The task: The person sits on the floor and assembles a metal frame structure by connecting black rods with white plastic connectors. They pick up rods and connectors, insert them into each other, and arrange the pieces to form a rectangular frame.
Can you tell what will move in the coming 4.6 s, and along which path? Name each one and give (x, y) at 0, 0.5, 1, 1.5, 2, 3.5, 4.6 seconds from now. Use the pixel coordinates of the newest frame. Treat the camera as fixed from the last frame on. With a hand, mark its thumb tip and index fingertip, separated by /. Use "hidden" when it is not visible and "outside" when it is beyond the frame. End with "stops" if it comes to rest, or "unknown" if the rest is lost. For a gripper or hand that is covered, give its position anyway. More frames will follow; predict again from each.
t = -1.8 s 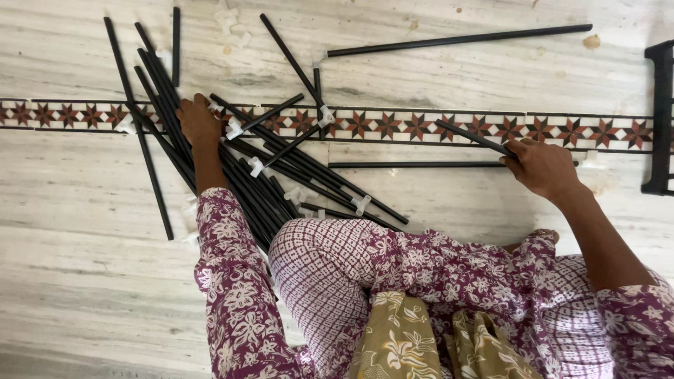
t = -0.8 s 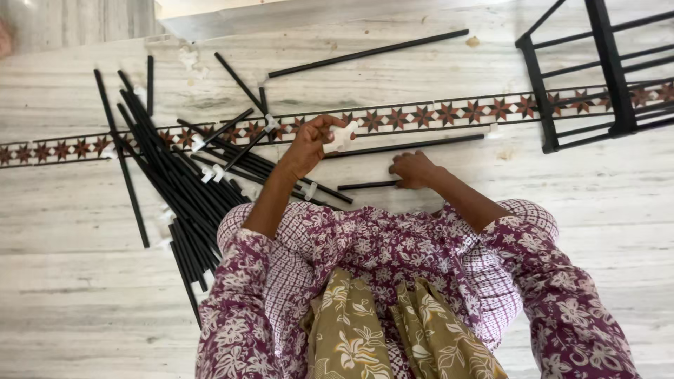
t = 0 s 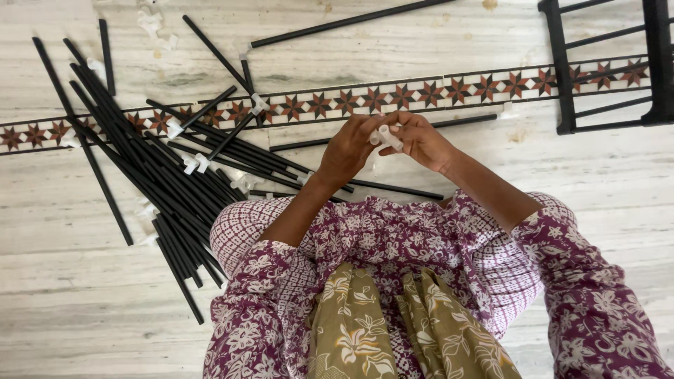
white plastic connector: (385, 138) (392, 141) (390, 130) (387, 137) (383, 154) (313, 183) (320, 180)
left hand: (378, 142)/(381, 116) (375, 138)/(384, 126) (369, 135)/(376, 123) (376, 142)/(380, 127) (352, 232)/(329, 217) (153, 209)/(113, 197) (127, 188)/(106, 173)
right hand: (393, 129)/(383, 124) (392, 133)/(388, 125) (390, 137)/(395, 132) (378, 151)/(379, 137) (381, 165)/(378, 150) (309, 188)/(300, 178) (318, 184)/(306, 176)

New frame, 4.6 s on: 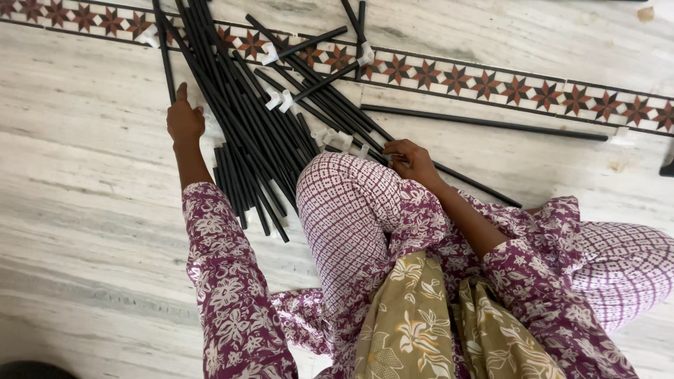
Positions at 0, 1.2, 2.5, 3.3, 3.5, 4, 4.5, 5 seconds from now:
white plastic connector: (398, 159) (508, 141) (495, 169) (504, 150) (496, 153) (470, 145) (460, 146) (460, 146)
left hand: (199, 109)/(184, 88) (497, 147)/(505, 143) (499, 162)/(504, 160) (482, 153)/(509, 122) (480, 157)/(499, 127) (437, 100)/(441, 71) outside outside
right hand: (394, 163)/(385, 151) (501, 151)/(503, 139) (557, 123)/(548, 97) (510, 122)/(494, 131) (498, 131)/(487, 134) (476, 146)/(475, 137) stops

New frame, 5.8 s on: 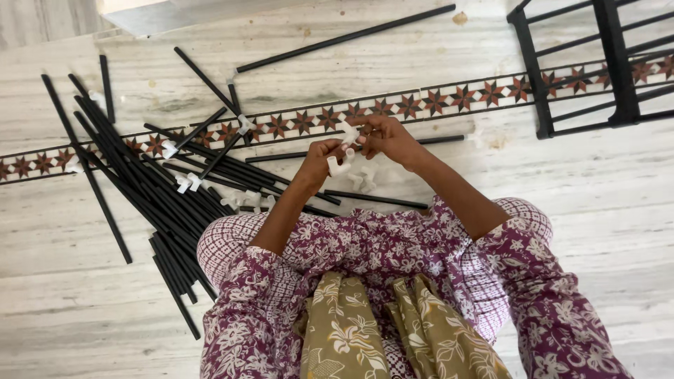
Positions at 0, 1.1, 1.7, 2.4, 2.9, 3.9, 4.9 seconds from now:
long black rod with white connector: (345, 38) (345, 38) (345, 38) (345, 38) (345, 38) (341, 48) (338, 49)
white plastic connector: (350, 134) (387, 108) (381, 122) (450, 53) (469, 29) (465, 36) (459, 39)
white plastic connector: (339, 164) hidden (355, 158) (357, 163) hidden hidden hidden
left hand: (344, 145)/(351, 149) (344, 163)/(340, 158) (359, 140)/(363, 140) (355, 166)/(347, 154) (414, 22)/outside (395, 51)/(399, 43) (407, 54)/(395, 45)
right hand: (359, 139)/(349, 123) (395, 107)/(387, 104) (385, 103)/(391, 116) (451, 58)/(444, 53) (461, 33)/(462, 20) (465, 40)/(461, 33) (452, 43)/(454, 34)

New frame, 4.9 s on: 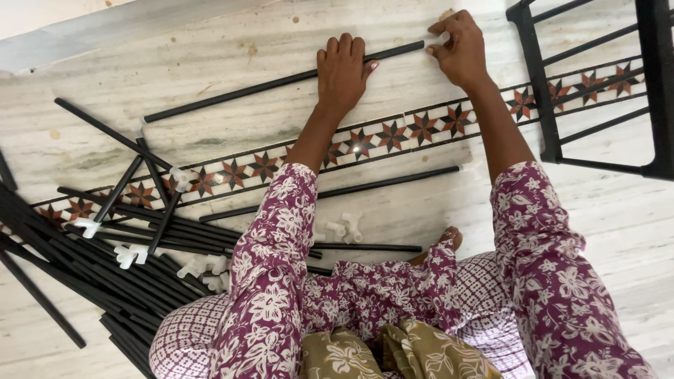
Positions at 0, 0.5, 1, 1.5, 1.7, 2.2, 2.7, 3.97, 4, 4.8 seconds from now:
long black rod with white connector: (284, 80) (284, 88) (292, 186) (247, 190) (242, 185) (243, 178) (251, 174) (318, 72) (314, 70) (314, 45)
short black rod: (156, 177) (144, 188) (126, 229) (76, 236) (81, 227) (80, 228) (39, 245) (148, 192) (144, 189) (162, 144)
two black rods joined by a connector: (160, 163) (160, 163) (160, 163) (160, 163) (160, 163) (160, 163) (160, 163) (104, 182) (99, 178) outside
white plastic connector: (437, 40) (464, 47) (493, 188) (457, 215) (443, 214) (444, 206) (446, 196) (498, 47) (494, 46) (489, 14)
left hand: (374, 64)/(359, 52) (378, 65)/(368, 67) (390, 161)/(385, 157) (362, 172)/(353, 164) (366, 168)/(355, 166) (362, 166)/(353, 161) (366, 164)/(356, 158) (182, 153)/(152, 152) (179, 152)/(151, 153) (152, 148)/(138, 154)
right hand: (429, 44)/(432, 33) (449, 51)/(454, 39) (472, 156)/(470, 154) (448, 183)/(451, 182) (437, 186)/(450, 183) (445, 178)/(454, 177) (443, 171)/(450, 175) (491, 49)/(493, 36) (487, 50)/(489, 38) (478, 30)/outside

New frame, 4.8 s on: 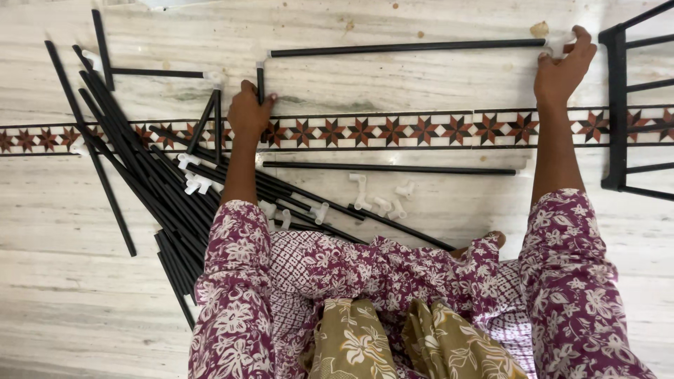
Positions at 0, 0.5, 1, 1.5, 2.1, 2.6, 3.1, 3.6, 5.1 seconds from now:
long black rod with white connector: (408, 47) (411, 43) (405, 26) (390, 43) (409, 50) (426, 57) (452, 59) (475, 50) (483, 85)
long black rod with white connector: (390, 168) (390, 168) (390, 168) (390, 168) (406, 172) (420, 166) stops
short black rod: (261, 102) (232, 76) (249, 76) (257, 95) (286, 103) (291, 112) (332, 131) (339, 150) (313, 80)
white plastic connector: (558, 44) (570, 19) (555, 27) (530, 39) (542, 46) (561, 59) (582, 61) hidden (628, 89)
left hand: (265, 92)/(252, 95) (242, 71)/(234, 84) (255, 58)/(248, 58) (267, 96)/(246, 88) (301, 132)/(290, 121) (294, 112)/(285, 100) (320, 98)/(331, 122) (324, 111)/(339, 130) (322, 83)/(323, 58)
right hand: (546, 60)/(573, 30) (568, 35)/(581, 14) (552, 48)/(563, 29) (479, 108)/(476, 105) (445, 180)/(437, 167) (314, 78)/(320, 48) (310, 36)/(326, 56) (312, 62)/(324, 79) (473, 88)/(470, 81)

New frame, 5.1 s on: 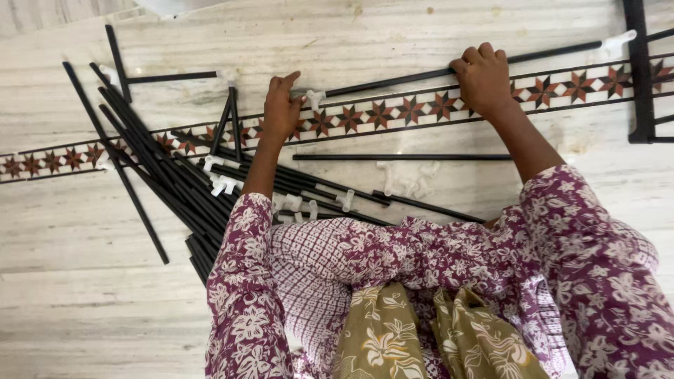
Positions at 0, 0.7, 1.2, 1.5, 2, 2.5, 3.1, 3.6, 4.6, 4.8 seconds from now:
long black rod with white connector: (463, 68) (405, 62) stops
long black rod with white connector: (416, 157) (431, 161) stops
short black rod: (293, 97) (287, 136) stops
short black rod with white connector: (305, 179) (305, 179) (305, 179) (305, 179) (305, 179) (302, 185) (361, 130) (267, 144) (602, 74) (595, 73)
white plastic connector: (617, 43) (576, 37) (549, 33) (534, 31) (534, 31) (534, 31) (534, 31) (534, 31) hidden hidden
left hand: (301, 99)/(298, 74) (375, 173)/(381, 163) (385, 172)/(388, 163) (356, 173)/(354, 152) (297, 214)/(284, 195) (299, 211)/(289, 193) (309, 159)/(295, 144) (243, 137)/(258, 138) (495, 160)/(495, 145) (497, 113)/(496, 97)
right hand: (455, 72)/(450, 66) (529, 100)/(516, 91) (567, 137)/(576, 119) (539, 141)/(542, 116) (394, 214)/(390, 202) (345, 200)/(345, 196) (399, 171)/(398, 178) (427, 213)/(421, 193) (597, 90)/(602, 72) (586, 88)/(596, 62)

